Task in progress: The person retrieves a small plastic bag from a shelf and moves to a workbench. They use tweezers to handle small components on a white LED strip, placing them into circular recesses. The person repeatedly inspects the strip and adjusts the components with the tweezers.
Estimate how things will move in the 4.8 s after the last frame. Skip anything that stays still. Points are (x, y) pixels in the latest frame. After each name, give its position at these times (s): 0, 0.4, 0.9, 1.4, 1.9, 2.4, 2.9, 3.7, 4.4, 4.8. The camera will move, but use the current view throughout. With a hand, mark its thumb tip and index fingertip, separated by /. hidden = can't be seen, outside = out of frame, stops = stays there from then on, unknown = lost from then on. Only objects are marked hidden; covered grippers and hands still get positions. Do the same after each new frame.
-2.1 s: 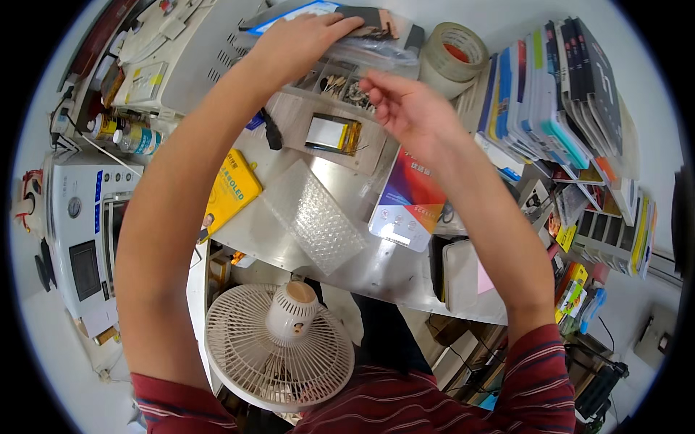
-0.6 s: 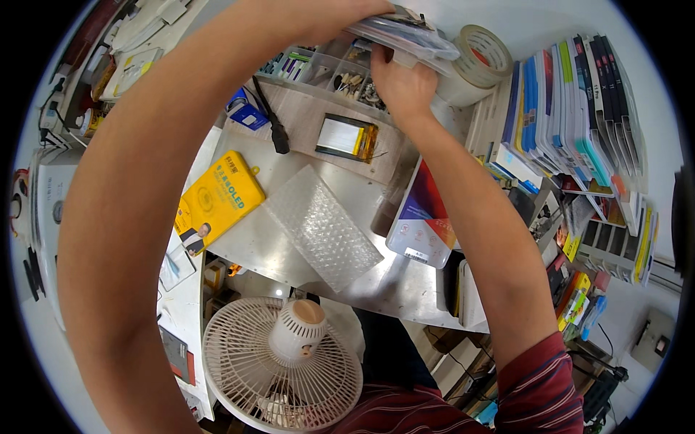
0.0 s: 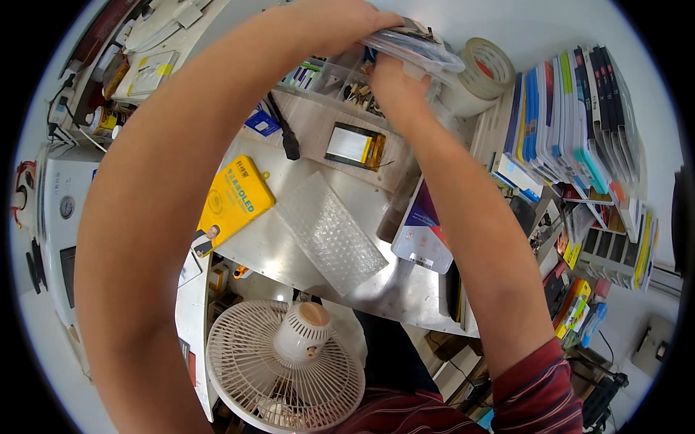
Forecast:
clear parts box lid topped with flat packets: (407, 46) (407, 43) (408, 43) (361, 55) (362, 58) (362, 65) (362, 65) hidden hidden hidden
small clear plastic bag of LED chips: hidden hidden hidden (408, 197) (451, 234) (504, 368) outside outside outside outside
left hand: (366, 36)/(394, 20) (347, 33)/(398, 20) (344, 33)/(401, 21) (321, 76)/(376, 50) (305, 102)/(356, 63) (405, 185)/(444, 125) outside outside outside outside
right hand: (369, 55)/(384, 34) (369, 50)/(387, 30) (401, 69)/(403, 66) (416, 184)/(394, 189) (466, 222)/(440, 208) (502, 368)/(528, 349) outside outside outside outside

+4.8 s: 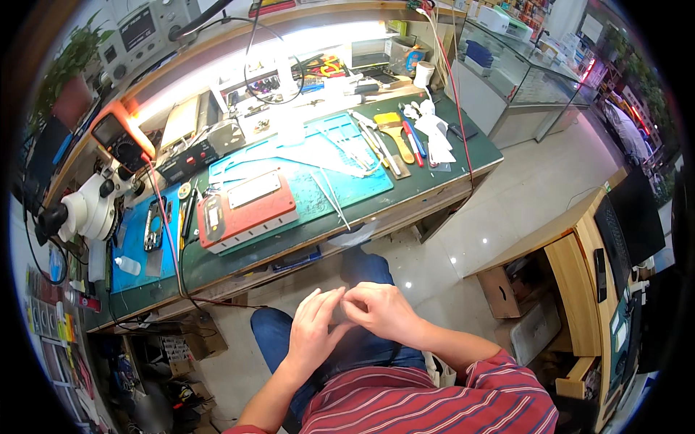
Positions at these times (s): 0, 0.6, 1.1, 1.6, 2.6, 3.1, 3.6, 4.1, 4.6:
small clear plastic bag of LED chips: (291, 295) (263, 207) (209, 156) (205, 154) (222, 151) (224, 127) (264, 141) stops
metal tweezers with yellow mark: (376, 149) (376, 149) (341, 141) (290, 132) (272, 160) (289, 133) (304, 138) stops
left hand: (351, 321)/(343, 290) (283, 241)/(263, 201) (222, 182)/(216, 153) (222, 181)/(218, 150) (240, 190)/(241, 150) (249, 162)/(250, 122) (263, 149)/(271, 145) (263, 156)/(270, 145) (265, 156)/(271, 143)
right hand: (348, 305)/(350, 302) (346, 191)/(345, 185) (360, 145)/(354, 139) (270, 146)/(261, 143) (258, 181)/(252, 169) (273, 153)/(267, 142) (301, 144)/(295, 141) stops

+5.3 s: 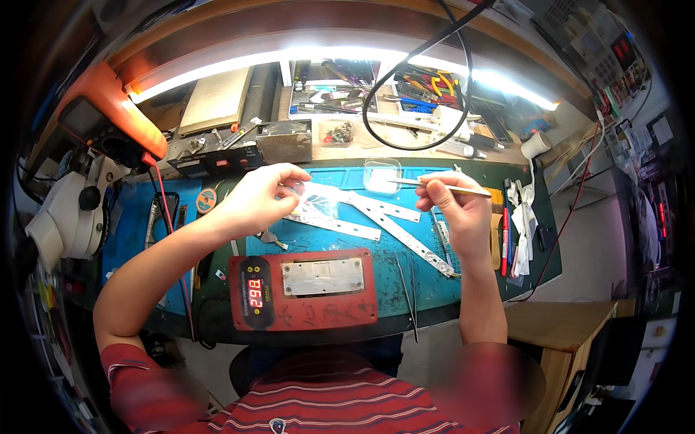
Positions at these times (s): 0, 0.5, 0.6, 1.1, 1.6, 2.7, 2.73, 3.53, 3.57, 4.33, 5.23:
metal tweezers with yellow mark: (439, 187) (462, 197) (469, 208) (476, 218) (463, 274) (472, 265) (472, 269) (464, 273) (465, 274) (461, 280) (460, 282)
white LED strip with yellow wire: (400, 232) (400, 232) (400, 232) (420, 245) (406, 220) (355, 243) (353, 247) (355, 242) (356, 240) (353, 227) (352, 224)
tiny yellow LED chip: (389, 180) hidden hidden hidden (426, 266) hidden hidden hidden hidden (422, 268) (420, 270)
left hand: (293, 201)/(303, 182) (349, 215)/(365, 198) (351, 217)/(369, 200) (357, 210)/(369, 208) (324, 194)/(340, 184) (263, 229)/(283, 211) (264, 228)/(284, 211) (267, 226)/(291, 210) (266, 225)/(289, 208) (261, 214)/(277, 200) (258, 211)/(276, 195)
right hand: (431, 185)/(421, 181) (483, 192)/(464, 191) (486, 202)/(473, 200) (493, 222)/(481, 218) (451, 276)/(451, 270) (457, 260)/(457, 246) (457, 262)/(458, 248) (446, 268)/(445, 264) (446, 268)/(444, 264) (444, 273)/(442, 273) (441, 276)/(440, 274)

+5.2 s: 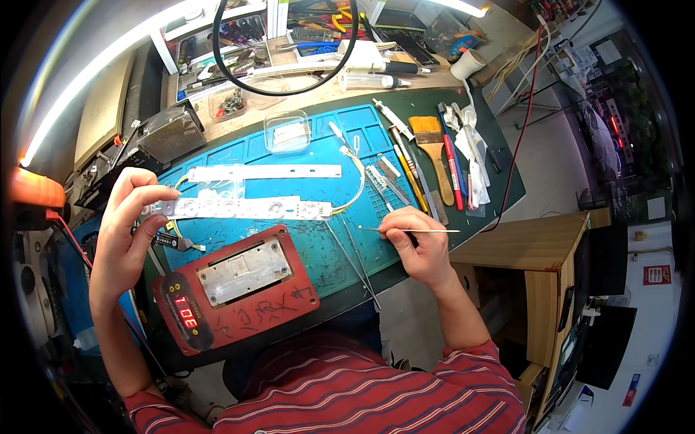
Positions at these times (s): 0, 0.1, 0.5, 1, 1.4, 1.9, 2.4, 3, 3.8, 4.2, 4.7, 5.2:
metal tweezers with yellow mark: (410, 230) (413, 229) (411, 226) (428, 193) (423, 189) (388, 149) (348, 200) (349, 230) (348, 233) (345, 240) (344, 254) (343, 253)
white LED strip with yellow wire: (241, 208) (241, 208) (245, 218) (244, 216) (250, 227) (257, 240) stops
left hand: (161, 223)/(171, 199) (160, 222)/(170, 199) (164, 228)/(174, 205) (164, 230)/(174, 205) (169, 238)/(179, 215) (184, 243)/(196, 223) (187, 250)/(202, 229) (188, 249)/(205, 228) (189, 241)/(208, 221) unknown
right hand: (386, 230)/(386, 226) (388, 230)/(386, 226) (387, 228)/(384, 223) (450, 187)/(431, 190) (452, 182)/(436, 183) (405, 146)/(361, 145) (315, 222)/(306, 213) (304, 251)/(299, 235) (302, 251)/(298, 237) (300, 256)/(296, 240) stops

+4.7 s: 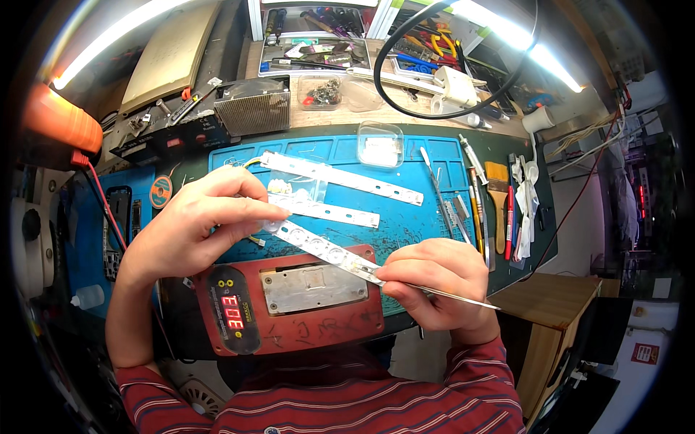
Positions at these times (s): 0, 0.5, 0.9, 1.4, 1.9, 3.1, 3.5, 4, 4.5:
metal tweezers with yellow mark: (430, 290) (429, 288) (441, 282) (438, 272) (433, 269) (428, 242) (406, 247) (372, 242) (359, 219)
white LED strip with yellow wire: (331, 253) (333, 254) (334, 254) (335, 255) (334, 255) (210, 185) (206, 191) (206, 199) (208, 203)
right hand: (380, 286)/(385, 269) (378, 283)/(383, 269) (385, 284)/(389, 269) (391, 274)/(394, 259) (385, 273)/(388, 260) (395, 265)/(396, 253) (382, 269)/(387, 260) (372, 273)/(379, 250) (366, 262)/(371, 243)

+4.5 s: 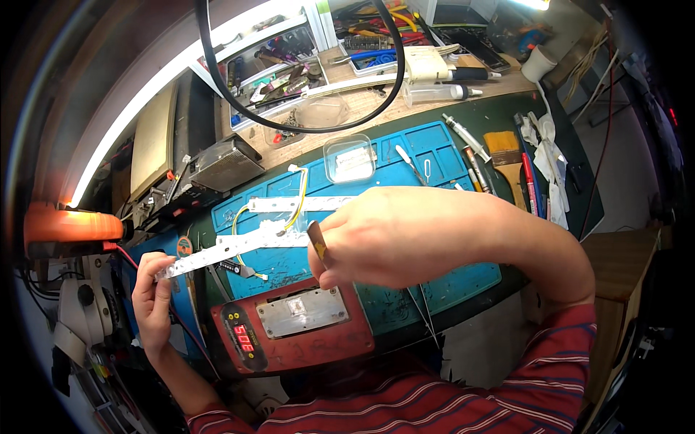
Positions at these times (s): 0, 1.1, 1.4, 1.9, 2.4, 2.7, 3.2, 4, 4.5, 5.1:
metal tweezers with yellow mark: (319, 247) (467, 270) (449, 298) (478, 262) (478, 254) (480, 258) (438, 288) (396, 293) (390, 298) (390, 309)
white LED strip with yellow wire: (220, 251) (254, 254) (255, 253) (252, 253) (269, 269) (289, 271) (313, 283) (309, 283) stops
tiny yellow LED chip: hidden (422, 243) (424, 244) (421, 246) (424, 245) (427, 246) (342, 282) (318, 290) stops
left hand: (167, 277)/(172, 264) (184, 275)/(191, 261) (184, 274)/(191, 259) (182, 274)/(189, 260) (193, 281)/(201, 266) (210, 281)/(220, 264) (237, 284)/(249, 269) (248, 280)/(261, 264) stops
right hand: (329, 288)/(342, 266) (438, 268)/(440, 251) (438, 283)/(437, 272) (453, 267)/(449, 249) (454, 259)/(448, 243) (458, 258)/(452, 247) (411, 303)/(399, 279) (356, 304)/(353, 288) (352, 306)/(349, 291) (356, 310)/(348, 298)

